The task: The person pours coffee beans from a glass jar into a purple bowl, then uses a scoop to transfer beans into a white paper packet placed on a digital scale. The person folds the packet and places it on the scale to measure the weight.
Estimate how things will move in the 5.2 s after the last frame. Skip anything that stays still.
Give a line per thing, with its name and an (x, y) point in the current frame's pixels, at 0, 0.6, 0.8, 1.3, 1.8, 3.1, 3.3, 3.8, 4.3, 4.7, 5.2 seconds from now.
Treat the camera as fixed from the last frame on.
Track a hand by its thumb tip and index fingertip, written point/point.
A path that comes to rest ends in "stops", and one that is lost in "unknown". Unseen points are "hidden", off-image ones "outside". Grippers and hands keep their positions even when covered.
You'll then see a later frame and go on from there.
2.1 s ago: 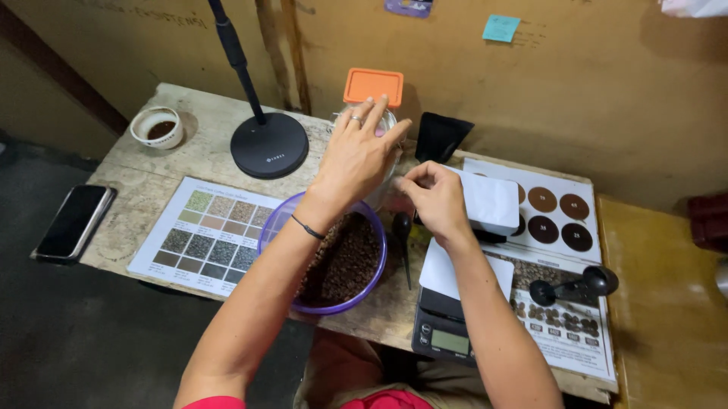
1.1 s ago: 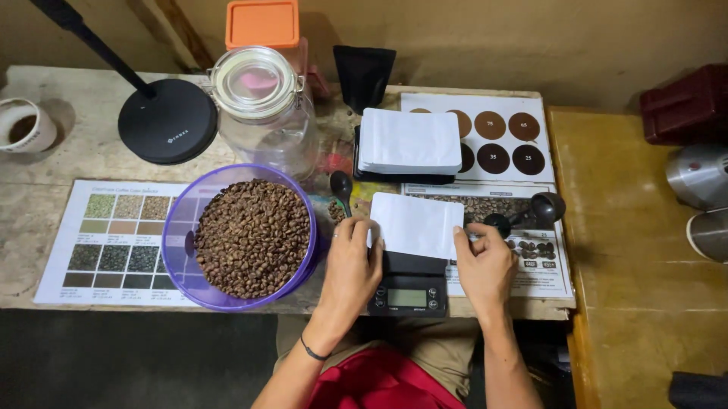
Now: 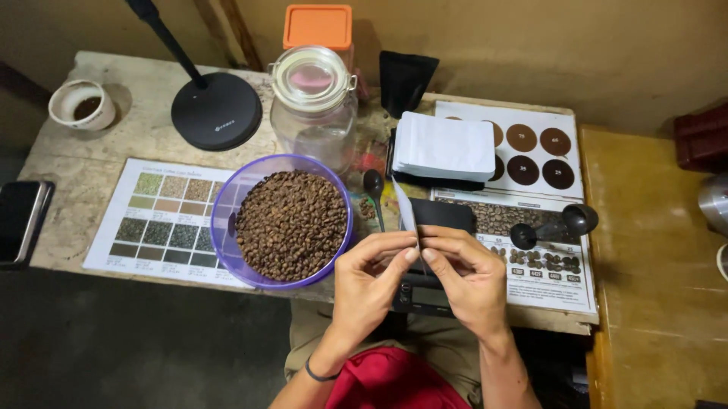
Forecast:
white paper packet: (407, 222) (404, 222) (404, 215) (395, 223) (397, 224) (398, 213) (395, 215) (410, 222) (448, 227) (456, 224) (475, 243)
left hand: (415, 252)/(416, 240) (409, 255)/(410, 242) (412, 252)/(414, 240) (420, 248)/(423, 247) (422, 247)/(414, 256) (420, 241)/(409, 249) (420, 241)/(410, 251) (442, 251)/(432, 254) (420, 230)/(414, 236) (407, 216)/(400, 197) (432, 239)/(434, 235)
right hand: (425, 252)/(422, 242) (421, 252)/(421, 243) (423, 250)/(418, 243) (428, 254)/(424, 244) (434, 246)/(446, 257) (446, 242)/(445, 247) (445, 244)/(441, 243) (451, 246)/(447, 243) (469, 251)/(470, 236) (469, 251)/(480, 219) (494, 257)/(500, 236)

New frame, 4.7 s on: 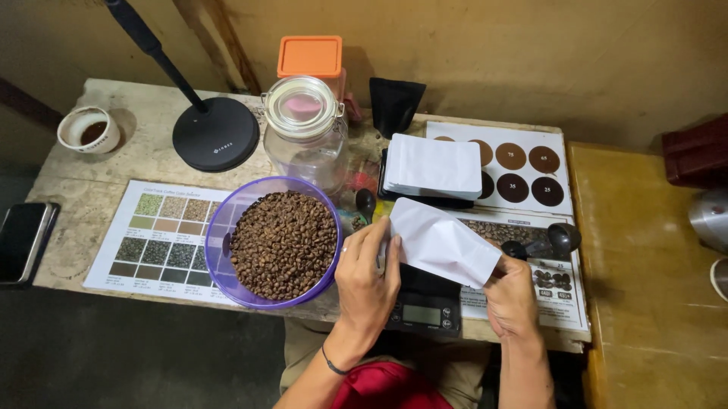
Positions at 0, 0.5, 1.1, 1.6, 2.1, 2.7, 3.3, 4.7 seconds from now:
white paper packet: (444, 242) (464, 260) (462, 267) (458, 262) (454, 251) (448, 249) (455, 249) (453, 261)
left hand: (392, 237)/(385, 219) (417, 258)/(419, 254) (413, 264)/(422, 264) (403, 261)/(407, 253) (407, 247)/(404, 250) (398, 242)/(395, 249) (392, 235)/(395, 246) (447, 302)/(447, 219)
right hand: (456, 269)/(467, 237) (482, 275)/(488, 253) (490, 282)/(497, 259) (473, 269)/(477, 254) (468, 268)/(471, 250) (466, 268)/(466, 249) (475, 272)/(474, 248) (459, 275)/(454, 255)

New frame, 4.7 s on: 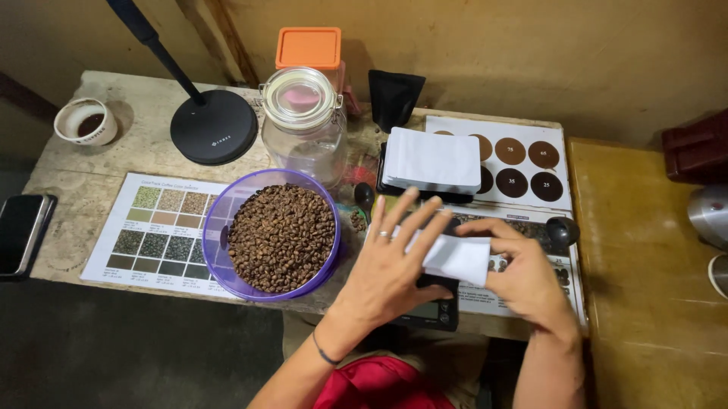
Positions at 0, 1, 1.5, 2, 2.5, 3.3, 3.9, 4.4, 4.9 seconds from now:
white paper packet: (453, 256) (416, 259) (400, 288) (394, 305) (402, 298) (366, 291) (354, 313) (240, 329) (204, 312)
black coffee scoop with tamper end: (553, 235) (553, 235) (553, 235) (553, 235) (553, 235) (553, 235) (497, 226) (317, 219) (276, 220)
left hand: (447, 297)/(447, 213) (436, 286)/(416, 229) (417, 310)/(399, 268) (415, 325)/(392, 286) (424, 319)/(400, 278) (391, 288)/(371, 266) (372, 339)/(353, 291) (263, 340)/(230, 304) (231, 318)/(185, 289)
right hand: (459, 270)/(454, 250) (447, 258)/(448, 247) (453, 311)/(452, 304) (450, 326)/(447, 320) (473, 299)/(468, 311) (520, 272)/(508, 272) (491, 236)/(487, 240) (348, 226)/(329, 214) (299, 219)/(285, 207)

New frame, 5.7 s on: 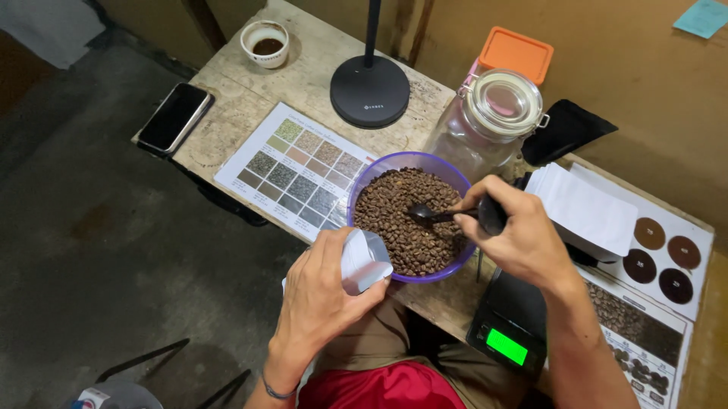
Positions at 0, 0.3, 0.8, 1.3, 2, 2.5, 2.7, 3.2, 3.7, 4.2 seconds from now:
white paper packet: (363, 262) (364, 265) (365, 260) (375, 248) (372, 255) (374, 256) (375, 256) (380, 250) (376, 259) (377, 255)
black coffee scoop with tamper end: (455, 214) (456, 215) (457, 213) (473, 211) (464, 238) (449, 223) (458, 218) (463, 223) (443, 270) (461, 223)
left hand: (383, 279)/(355, 232) (383, 280)/(357, 235) (384, 277)/(356, 229) (403, 262)/(367, 220) (398, 278)/(362, 227) (397, 278)/(360, 228) (398, 276)/(360, 226) (408, 270)/(366, 220) (404, 277)/(370, 228) (399, 278)/(363, 229)
right hand: (460, 221)/(467, 210) (470, 220)/(476, 217) (465, 205)/(479, 195) (491, 203)/(504, 195) (487, 251)/(499, 241) (454, 219)/(462, 221) (468, 213)/(480, 211) (483, 215)/(489, 212) (463, 295)/(458, 289) (471, 229)/(472, 229)

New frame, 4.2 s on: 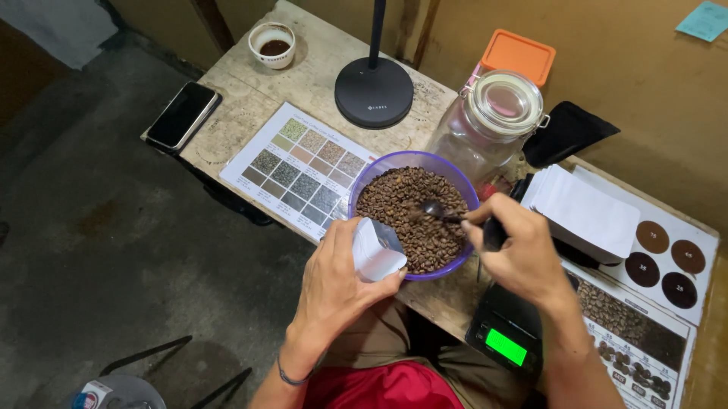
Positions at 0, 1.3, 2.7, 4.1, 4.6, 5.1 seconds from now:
white paper packet: (377, 251) (378, 254) (378, 245) (441, 262) (575, 288) (581, 289)
black coffee scoop with tamper end: (460, 220) (430, 270) (432, 255) (461, 215) stops
left hand: (398, 274)/(363, 225) (402, 275)/(374, 227) (403, 265)/(368, 219) (485, 286)/(438, 253) (557, 288)/(569, 275) (565, 280)/(569, 280)
right hand: (469, 227)/(471, 226) (460, 304)/(451, 291) (443, 270)/(447, 267) (479, 306)/(481, 292) (613, 298)/(616, 297) (620, 305)/(621, 301)

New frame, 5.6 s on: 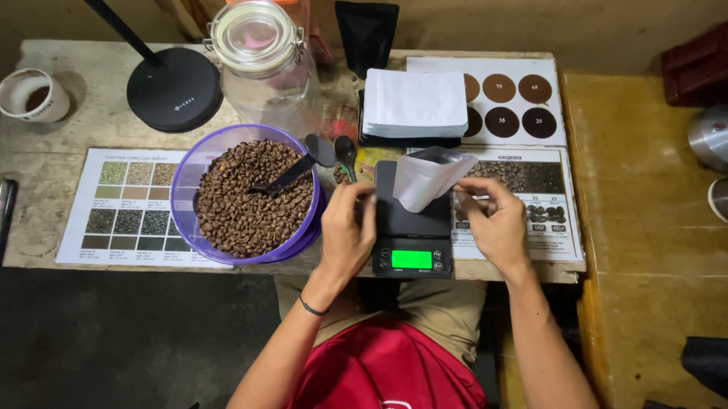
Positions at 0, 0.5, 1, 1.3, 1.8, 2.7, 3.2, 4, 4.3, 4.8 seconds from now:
white paper packet: (430, 180) (430, 180) (427, 179) (421, 177) (301, 248) (210, 263) (209, 255) (214, 261) (243, 251) (310, 218)
black coffee scoop with tamper end: (292, 172) (292, 172) (292, 172) (292, 172) (292, 172) (283, 166) (237, 230) (262, 190) (262, 187) (259, 181)
left hand: (371, 196)/(374, 191) (357, 206)/(358, 203) (386, 193)/(379, 162) (446, 204)/(416, 144) (337, 257)/(288, 218) (233, 265)/(174, 246) (235, 256)/(173, 238) (242, 268)/(177, 252) (269, 260)/(209, 242) (339, 223)/(277, 204)
right hand: (458, 195)/(459, 181) (470, 193)/(465, 213) (473, 176)/(474, 166) (442, 185)/(441, 184) (332, 272)/(326, 251) (273, 151)/(275, 141) (233, 228)/(235, 217) (266, 177)/(266, 171) (268, 169)/(258, 127) (329, 237)/(319, 232)

